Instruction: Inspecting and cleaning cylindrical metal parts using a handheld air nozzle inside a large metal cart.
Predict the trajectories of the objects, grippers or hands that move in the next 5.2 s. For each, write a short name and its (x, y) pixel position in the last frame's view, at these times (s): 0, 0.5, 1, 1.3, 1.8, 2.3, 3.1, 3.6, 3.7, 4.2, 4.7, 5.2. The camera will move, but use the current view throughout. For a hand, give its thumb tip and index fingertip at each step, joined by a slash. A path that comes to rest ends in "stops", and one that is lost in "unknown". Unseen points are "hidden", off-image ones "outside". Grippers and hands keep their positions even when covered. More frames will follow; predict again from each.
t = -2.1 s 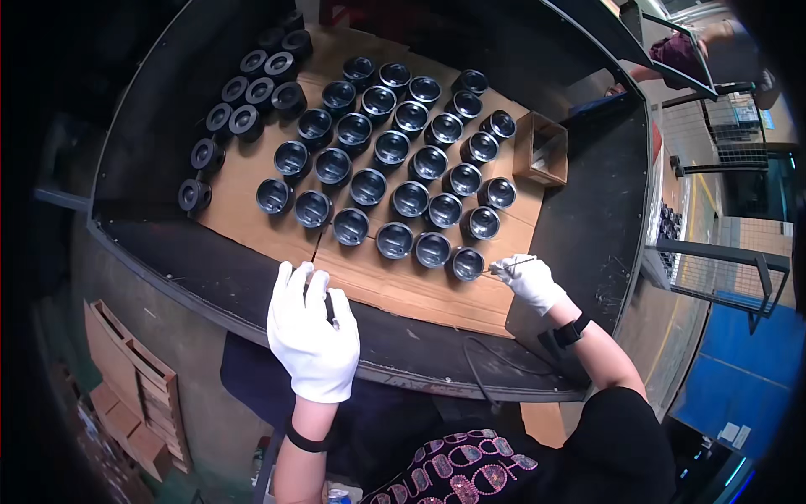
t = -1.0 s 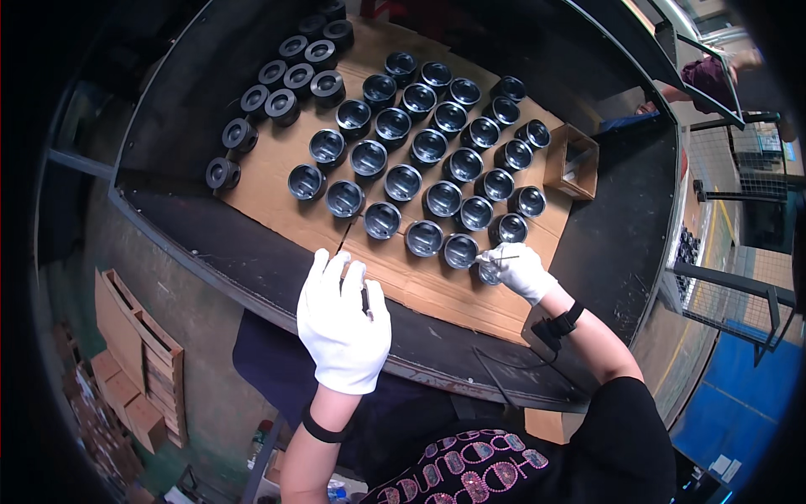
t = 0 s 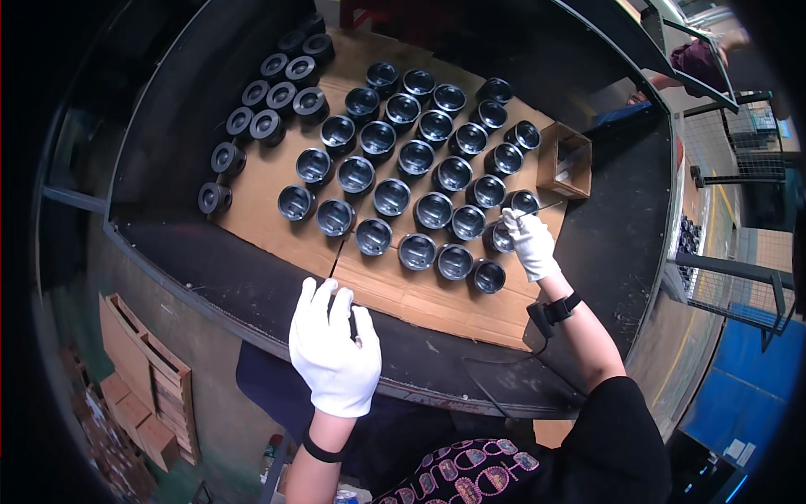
thin metal air nozzle: (524, 214) (502, 226) (491, 203) (538, 182) (527, 186) (557, 162) (528, 140) (568, 134) (562, 136) (548, 116) (542, 88) (528, 66)
right hand: (504, 215)/(507, 219) (487, 227)/(495, 232) (477, 204)/(481, 208) (522, 183)/(522, 185) (515, 181)/(520, 190) (538, 171)/(538, 158) (513, 139)/(514, 143) (553, 139)/(554, 127) (546, 138)/(546, 135) (540, 117)/(539, 115) (529, 87)/(529, 89) (516, 65)/(513, 77)

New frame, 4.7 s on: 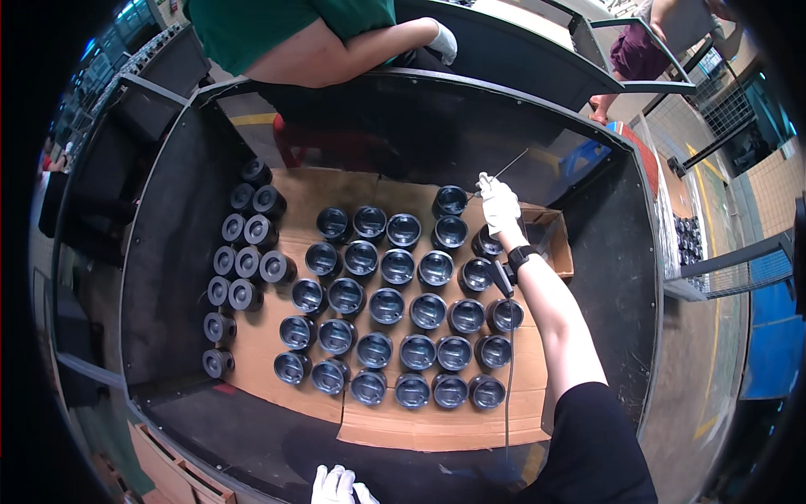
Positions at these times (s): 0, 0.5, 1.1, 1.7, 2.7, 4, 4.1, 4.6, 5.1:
thin metal air nozzle: (496, 175) (475, 156) (488, 162) (486, 204) (475, 250) (471, 276) (460, 280) (477, 312) (461, 340)
left hand: (355, 486)/(346, 476) (358, 487)/(351, 477) (357, 487)/(351, 478) (357, 486)/(349, 477) (359, 484)/(352, 477) (359, 483)/(348, 474) (358, 483)/(348, 474) (358, 482)/(347, 473) (339, 495)/(327, 485)
right hand: (482, 182)/(483, 180) (462, 162)/(464, 174) (468, 171)/(469, 172) (470, 214)/(472, 214) (461, 257)/(464, 259) (448, 288)/(451, 287) (445, 286)/(448, 285) (449, 324)/(451, 323) (439, 351)/(442, 344)

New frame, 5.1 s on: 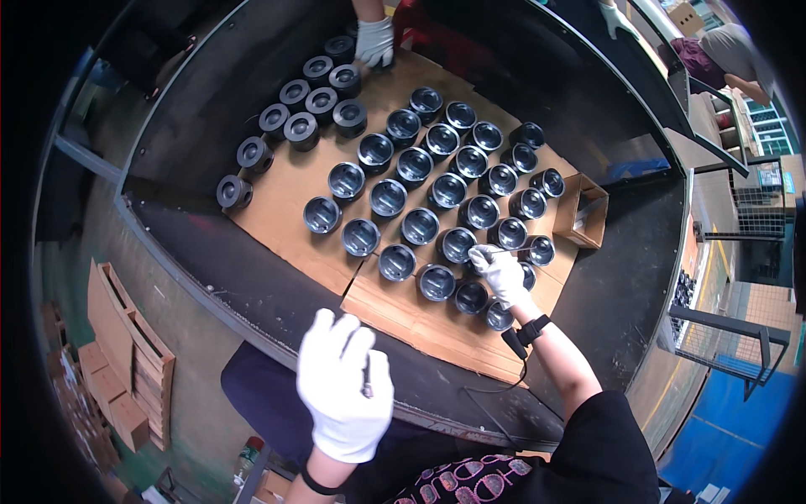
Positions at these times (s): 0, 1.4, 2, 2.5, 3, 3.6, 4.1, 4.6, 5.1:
thin metal air nozzle: (499, 252) (461, 300) (459, 292) (484, 261) (465, 275) (440, 267) (434, 254) (465, 217) (461, 215)
left hand: (366, 354)/(365, 334) (221, 264)/(220, 259) (228, 256)/(225, 253) (230, 254)/(228, 251) (230, 251)/(229, 249) (233, 251)/(231, 248) stops
right hand: (475, 253)/(477, 249) (451, 302)/(447, 301) (452, 290)/(455, 295) (467, 266)/(464, 266) (456, 275)/(447, 270) (419, 275)/(417, 271) (412, 257)/(423, 264) (434, 221)/(442, 227) (440, 219)/(448, 226)

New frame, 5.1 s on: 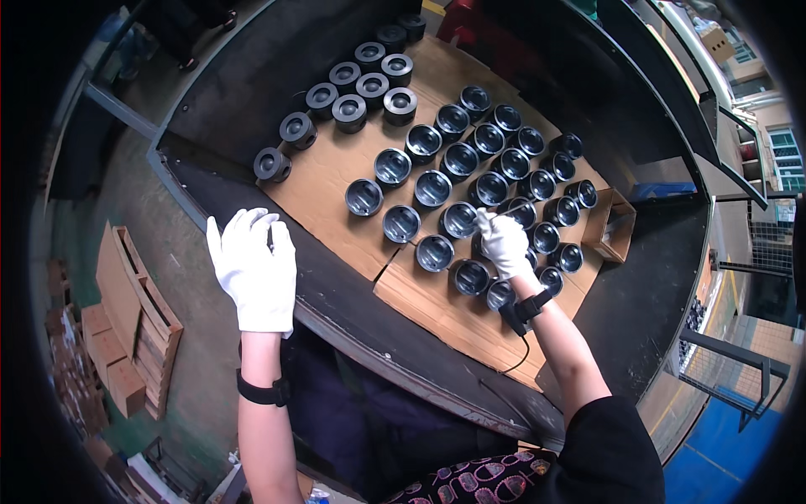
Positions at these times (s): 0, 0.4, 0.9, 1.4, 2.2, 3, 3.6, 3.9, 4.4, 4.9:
thin metal air nozzle: (500, 214) (488, 191) (526, 189) (544, 179) (524, 168) (515, 159) stops
left hand: (276, 227)/(272, 219) (275, 227)/(272, 219) (274, 227)/(271, 218) (272, 228)/(269, 224) (275, 226)/(272, 227) (288, 218)/(287, 228) stops
right hand: (479, 215)/(486, 223) (472, 191)/(477, 200) (509, 184)/(513, 191) (530, 177)/(531, 181) (515, 162)/(514, 166) (507, 154)/(509, 163) (506, 159)/(508, 169) (504, 161)/(504, 166) (503, 161)/(500, 165) (506, 161)/(503, 158)

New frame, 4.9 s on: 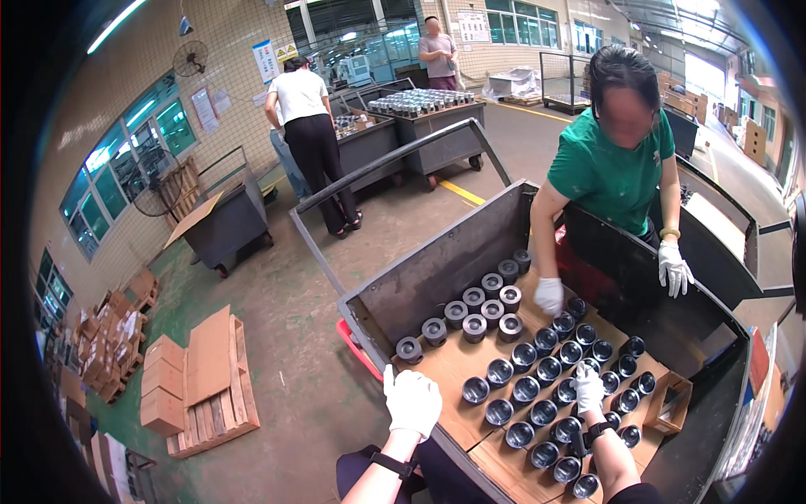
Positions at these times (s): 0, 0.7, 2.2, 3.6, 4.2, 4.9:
thin metal air nozzle: (584, 370) (620, 350) (637, 325) (612, 317) (605, 309) (591, 325)
left hand: (432, 383)/(426, 389) (423, 379)/(418, 382) (416, 389)/(417, 387) stops
right hand: (579, 368)/(578, 367) (606, 354)/(606, 352) (628, 322)/(626, 334) (603, 315)/(602, 327) (595, 309)/(596, 318) (579, 326)/(582, 333)

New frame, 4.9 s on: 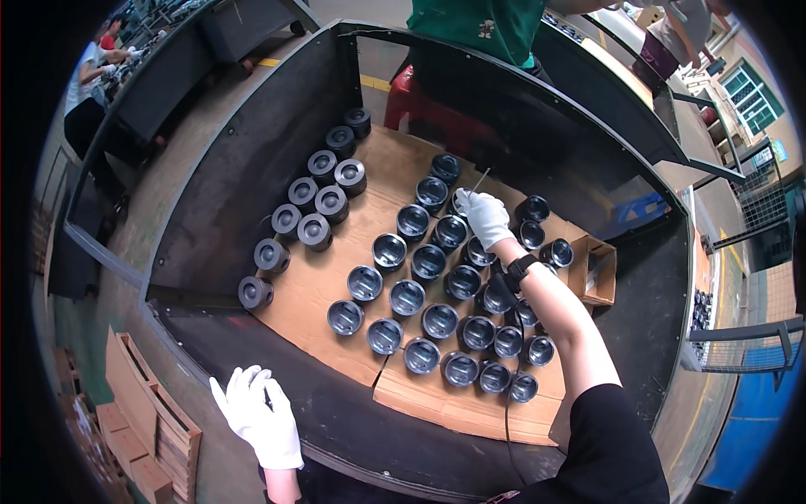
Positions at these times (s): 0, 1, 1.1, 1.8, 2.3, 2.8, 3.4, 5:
thin metal air nozzle: (475, 188) (485, 209) (469, 218) (459, 249) (425, 265) (430, 291) (392, 306) (355, 290)
right hand: (458, 193)/(464, 199) (466, 218)/(467, 219) (450, 226)/(450, 224) (445, 253)/(450, 254) (411, 268)/(422, 272) (418, 295)/(429, 298) (382, 314)/(390, 316) (340, 301)/(348, 304)

